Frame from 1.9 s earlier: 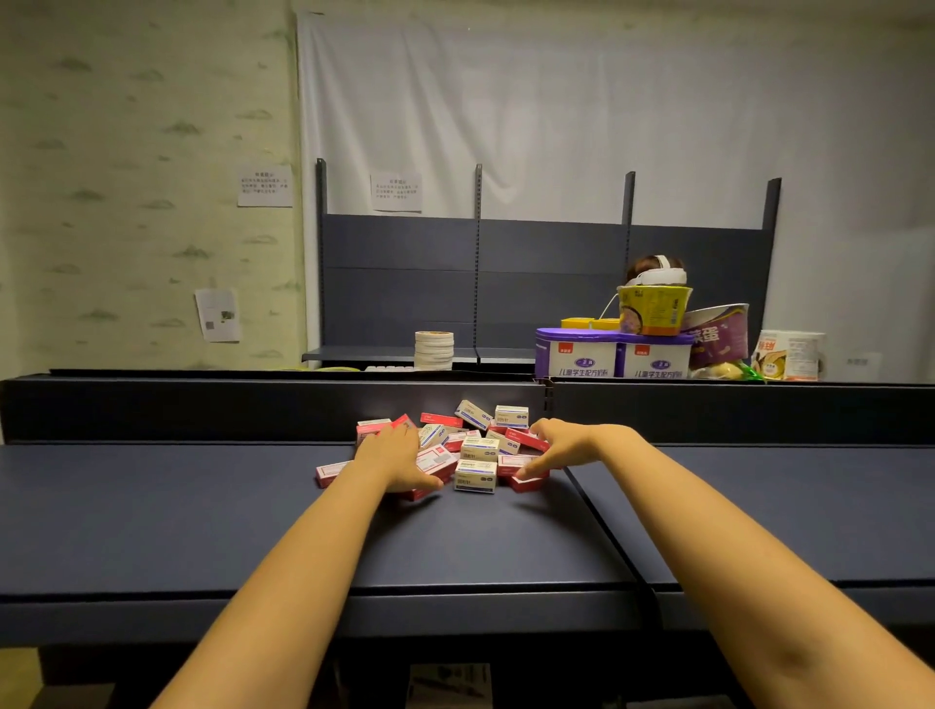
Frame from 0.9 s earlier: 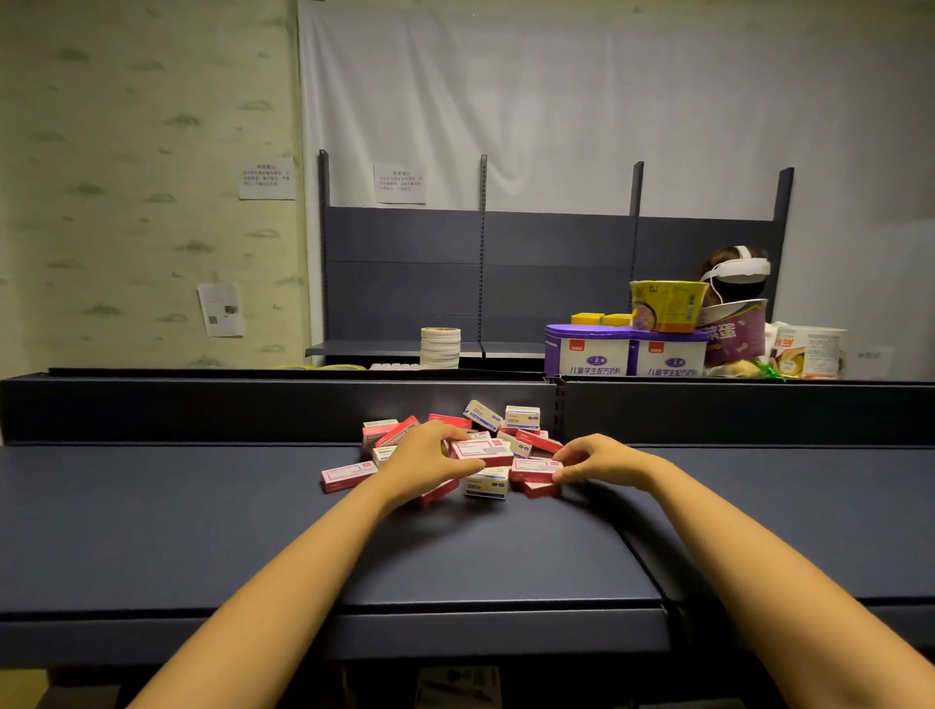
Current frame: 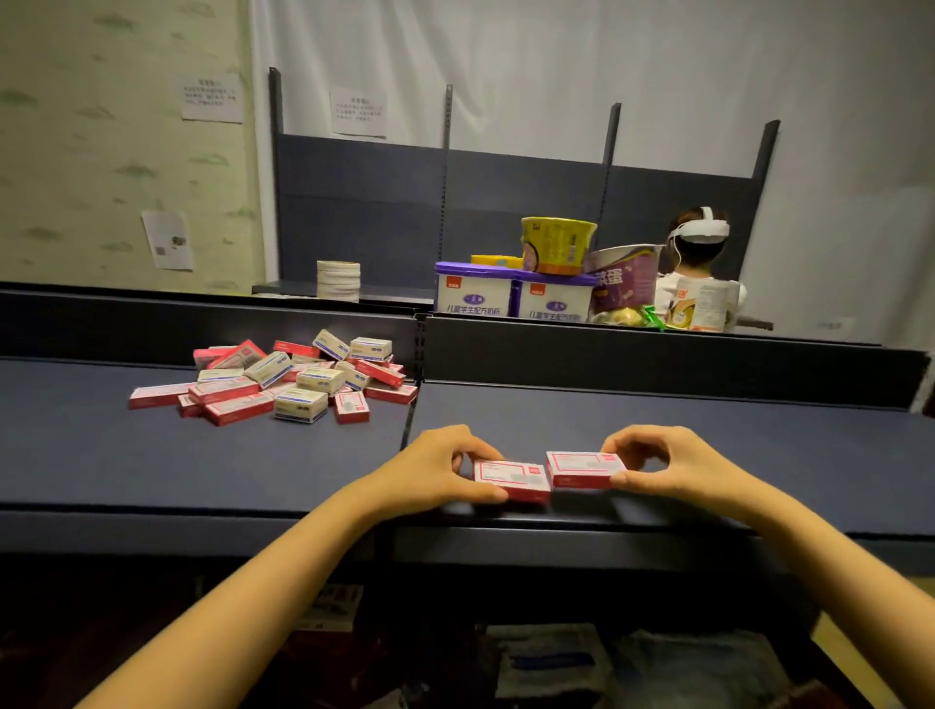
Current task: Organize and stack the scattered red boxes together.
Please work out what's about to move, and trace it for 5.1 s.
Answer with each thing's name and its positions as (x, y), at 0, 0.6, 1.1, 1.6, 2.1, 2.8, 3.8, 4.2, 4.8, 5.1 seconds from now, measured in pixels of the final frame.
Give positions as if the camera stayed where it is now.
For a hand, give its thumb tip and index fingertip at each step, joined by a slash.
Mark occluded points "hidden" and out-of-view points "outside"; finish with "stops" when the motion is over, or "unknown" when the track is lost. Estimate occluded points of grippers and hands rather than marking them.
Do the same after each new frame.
red and white box: (511, 479) (519, 500) stops
red and white box: (586, 468) (591, 502) stops
red and white box: (224, 389) (224, 389) (224, 389) (212, 387) (201, 384) (203, 373) (500, 432) (488, 462) (509, 471) (512, 477)
red and white box: (351, 406) (351, 406) (351, 406) (351, 406) (351, 406) (348, 403) (608, 449) (609, 473) (581, 473) (573, 475)
left hand: (505, 487)/(511, 458) (511, 508)/(517, 476) (474, 475)/(475, 416) (251, 385)/(250, 346) (211, 403)/(221, 377) (204, 383)/(204, 374) (491, 442)/(491, 418) (477, 466)/(480, 446) (479, 470)/(492, 452) (442, 442)/(446, 413)
right hand: (606, 473)/(597, 454) (611, 507)/(603, 484) (627, 456)/(592, 405) (396, 361)/(394, 331) (314, 375)/(332, 348) (349, 415)/(372, 416) (625, 462)/(612, 443) (624, 483)/(609, 466) (622, 487)/(584, 463) (584, 423)/(562, 396)

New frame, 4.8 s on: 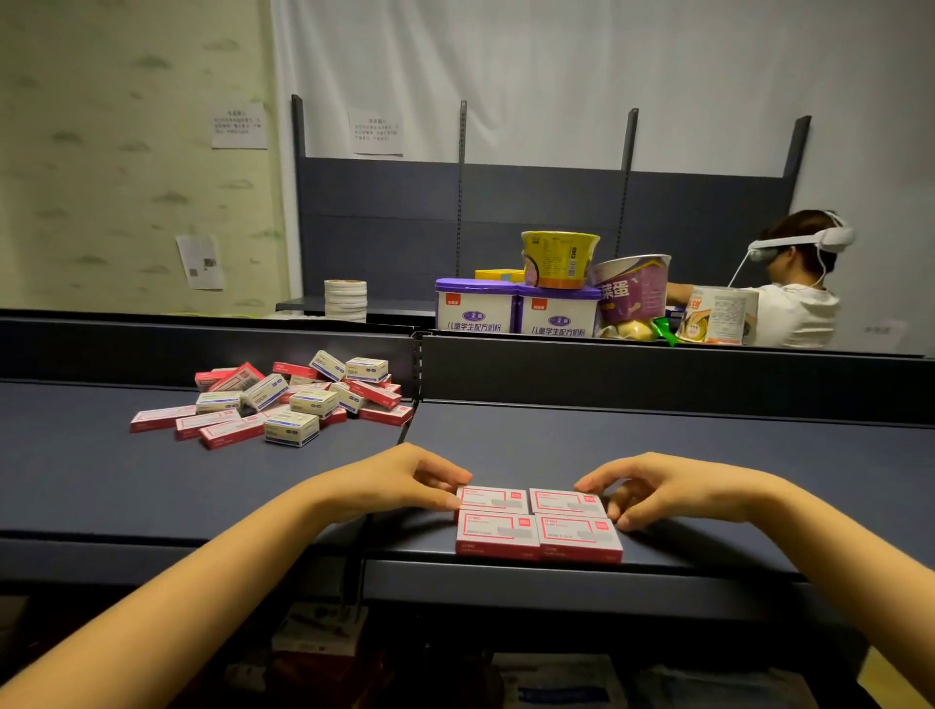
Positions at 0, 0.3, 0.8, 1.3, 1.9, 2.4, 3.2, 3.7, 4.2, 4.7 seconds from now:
red and white box: (206, 422) (206, 422) (203, 422) (200, 421) (180, 410) (262, 403) (486, 489) stops
red and white box: (232, 430) (232, 430) (232, 430) (232, 430) (225, 434) (348, 398) (580, 490) (565, 489) stops
left hand: (459, 500)/(477, 479) (420, 470)/(429, 438) (212, 427)/(233, 397) (169, 444)/(188, 418) (159, 421)/(173, 403) (241, 420)/(252, 395) (468, 497)/(478, 472) (453, 489)/(468, 451) (292, 442)/(314, 391) (126, 429)/(148, 390)
right hand: (613, 519)/(573, 492) (571, 450)/(550, 420) (371, 409)/(371, 377) (237, 425)/(237, 396) (238, 434)/(239, 419) (359, 411)/(357, 390) (586, 496)/(578, 474) (568, 479)/(553, 440) (407, 424)/(399, 374) (222, 415)/(239, 372)

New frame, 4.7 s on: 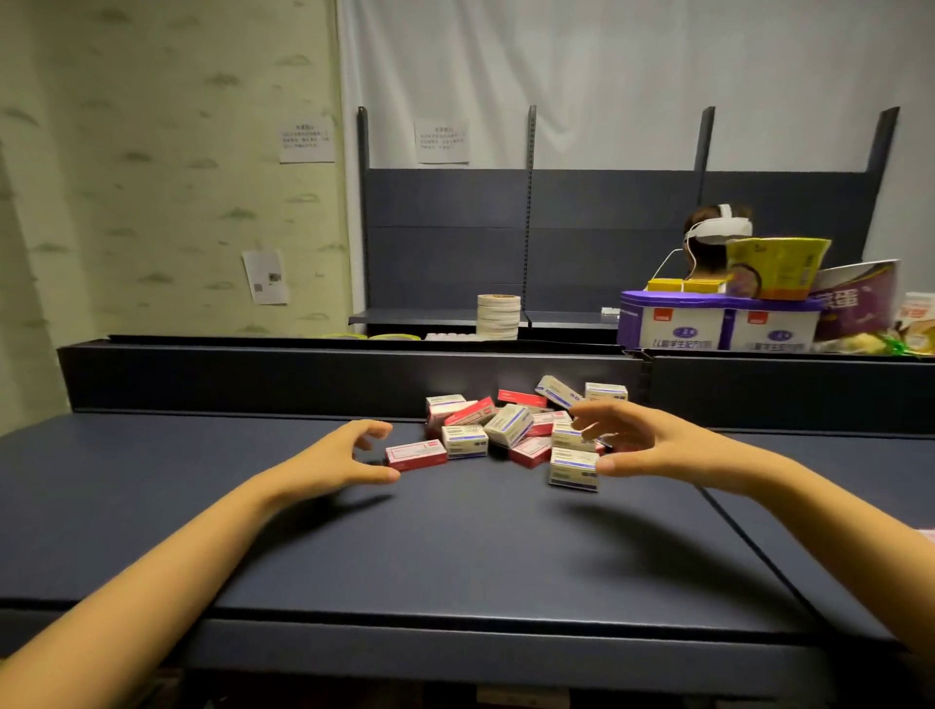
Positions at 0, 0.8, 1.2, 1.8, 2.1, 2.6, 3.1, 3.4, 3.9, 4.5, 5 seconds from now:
red and white box: (416, 455) (407, 458) (408, 457) (408, 436) (474, 437) (854, 500) outside stops
red and white box: (469, 414) (469, 413) (460, 424) (484, 426) (582, 389) outside outside outside outside stops
left hand: (401, 474)/(395, 427) (398, 465)/(390, 448) (396, 466)/(389, 448) (394, 448)/(388, 432) (456, 450)/(454, 427) (849, 519)/(839, 484) outside/(928, 542) outside/(926, 551) (914, 560)/(862, 474) (463, 443)/(444, 392) (419, 450)/(411, 430)
right hand: (587, 466)/(565, 411) (476, 389)/(490, 404) (469, 417)/(474, 413) (491, 434)/(483, 412) (591, 402)/(576, 368) outside outside outside outside (730, 421)/(704, 364) (553, 386)/(548, 352)

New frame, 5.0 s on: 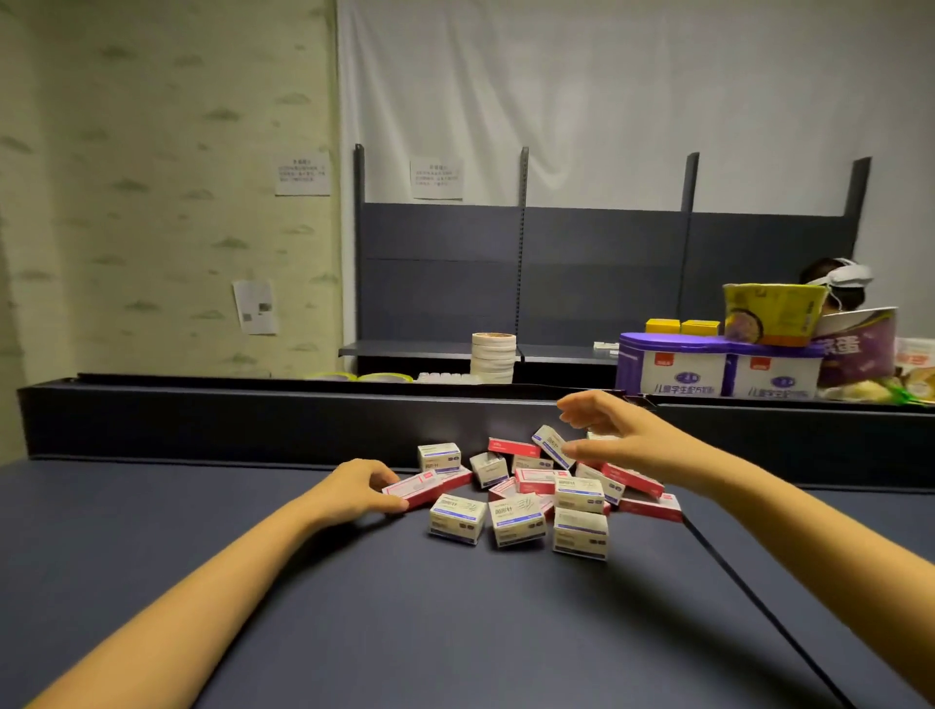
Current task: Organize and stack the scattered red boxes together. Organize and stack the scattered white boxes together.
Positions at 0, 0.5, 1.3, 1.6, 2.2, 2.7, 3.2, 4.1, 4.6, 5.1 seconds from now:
red and white box: (413, 488) (409, 477) (420, 476) (484, 464) (933, 583) outside outside stops
red and white box: (513, 447) (502, 447) (512, 451) (579, 442) outside outside outside stops
white box with blue stripe: (517, 519) (517, 519) (517, 519) (517, 519) (517, 519) (517, 519) (517, 519) (526, 530) (525, 511) (764, 510)
white box with blue stripe: (580, 534) (580, 534) (580, 534) (580, 534) (580, 534) (580, 534) (580, 534) (583, 534) (602, 516) (886, 510)
left hand: (409, 508)/(401, 484) (405, 490)/(399, 471) (415, 487)/(409, 464) (475, 481)/(471, 454) (925, 605)/(905, 563) outside/(933, 592) (907, 592)/(856, 528) (520, 549)/(521, 506) (526, 528)/(516, 493) (750, 527)/(728, 486)
right hand: (558, 445)/(551, 405) (502, 445)/(506, 438) (514, 468)/(499, 437) (581, 459)/(560, 422) outside outside outside (595, 535)/(588, 489) (605, 542)/(596, 501) (884, 541)/(843, 487)

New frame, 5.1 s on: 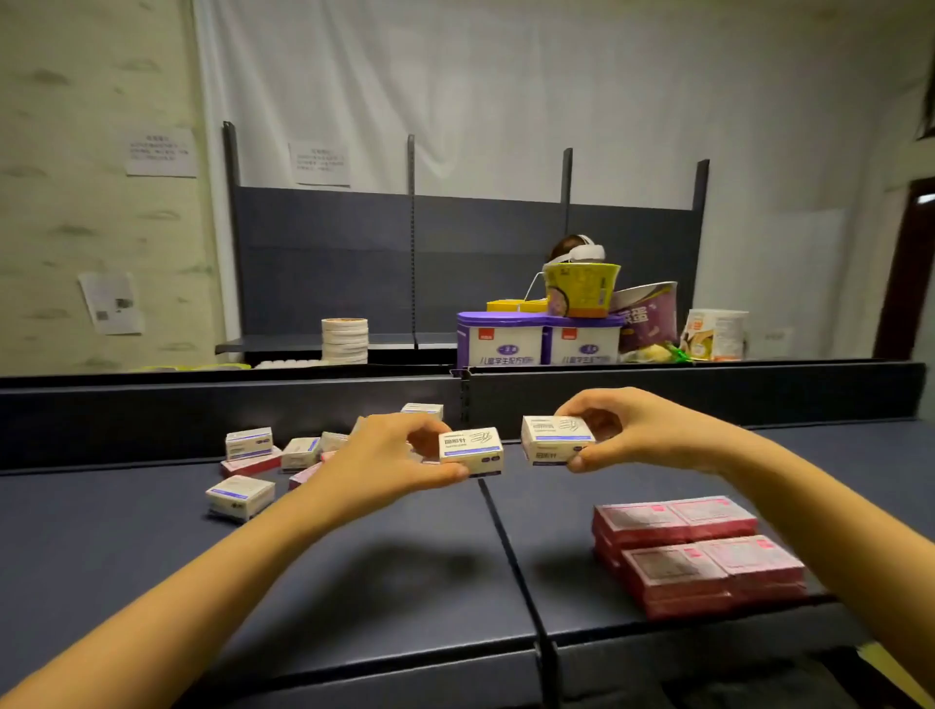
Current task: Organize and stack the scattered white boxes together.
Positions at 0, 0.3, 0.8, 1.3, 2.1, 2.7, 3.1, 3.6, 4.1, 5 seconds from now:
white box with blue stripe: (470, 450) (684, 447) (866, 503) (859, 520) (852, 516) stops
white box with blue stripe: (557, 439) (765, 442) outside (918, 514) (908, 509) stops
white box with blue stripe: (240, 497) (240, 497) (240, 497) (240, 497) (240, 497) (245, 499) (248, 500) (286, 464) (555, 428) (931, 550)
white box with blue stripe: (379, 462) (379, 462) (379, 462) (379, 462) (379, 462) (379, 462) (378, 463) (393, 438) (648, 414) outside
left hand: (468, 467)/(464, 435) (694, 466)/(668, 434) (892, 517)/(835, 495) (886, 529)/(832, 504) (724, 441)/(666, 389) (263, 494)/(254, 439) (237, 520)/(256, 475) (276, 488)/(283, 456) (556, 445)/(552, 413) outside/(885, 516)
right hand: (563, 465)/(546, 425) (787, 471)/(754, 430) outside outside/(901, 495) (796, 436)/(734, 393) (393, 437)/(391, 389) (372, 474)/(374, 433) (391, 454)/(387, 426) (654, 426)/(628, 395) outside

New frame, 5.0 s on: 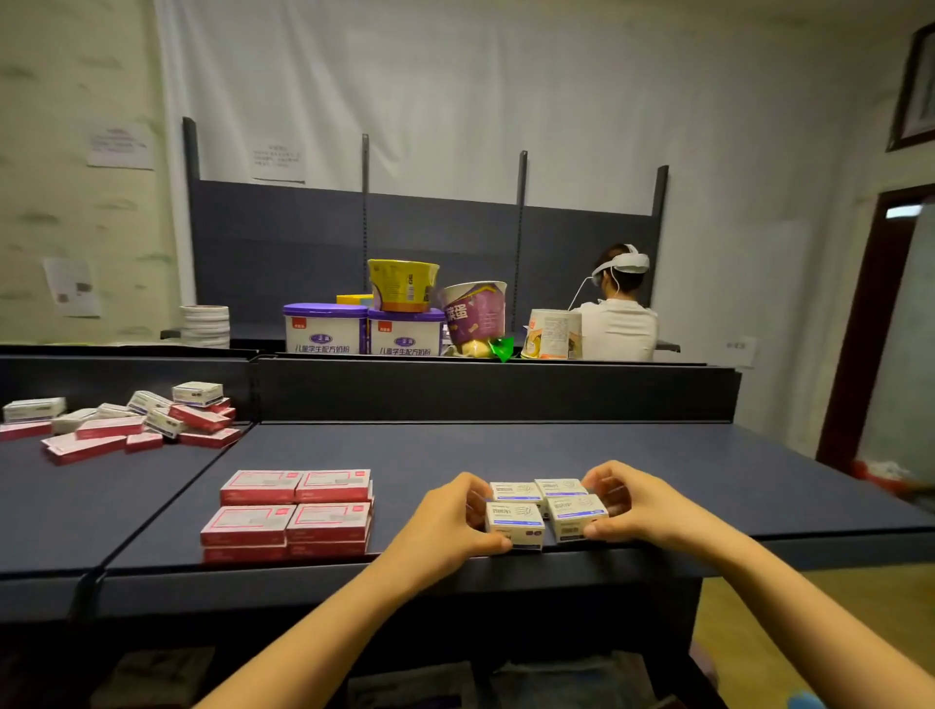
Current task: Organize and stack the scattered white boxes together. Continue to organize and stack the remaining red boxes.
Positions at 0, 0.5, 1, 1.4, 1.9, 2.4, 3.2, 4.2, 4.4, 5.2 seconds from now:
white box with blue stripe: (34, 409) (34, 409) (34, 409) (34, 409) (34, 409) (34, 408) (75, 373) (521, 471) (519, 471) (498, 473)
white box with blue stripe: (197, 392) (197, 392) (197, 392) (197, 392) (197, 393) (196, 394) (196, 334) (577, 460) (566, 469) hidden
left hand: (511, 534)/(496, 493) (517, 519)/(493, 463) (250, 453)/(243, 389) outside/(8, 383) outside (38, 422)/(35, 408) (86, 382)/(91, 366) (523, 478)/(512, 468) (521, 479)/(508, 466) (316, 402)/(307, 362)
right hand: (579, 526)/(578, 487) (566, 509)/(568, 459) (332, 425)/(348, 388) (131, 397)/(172, 365) (99, 378)/(142, 354) (180, 375)/(222, 361) (179, 337)/(202, 327) (581, 473)/(569, 451) (571, 478)/(560, 456) (364, 382)/(371, 353)

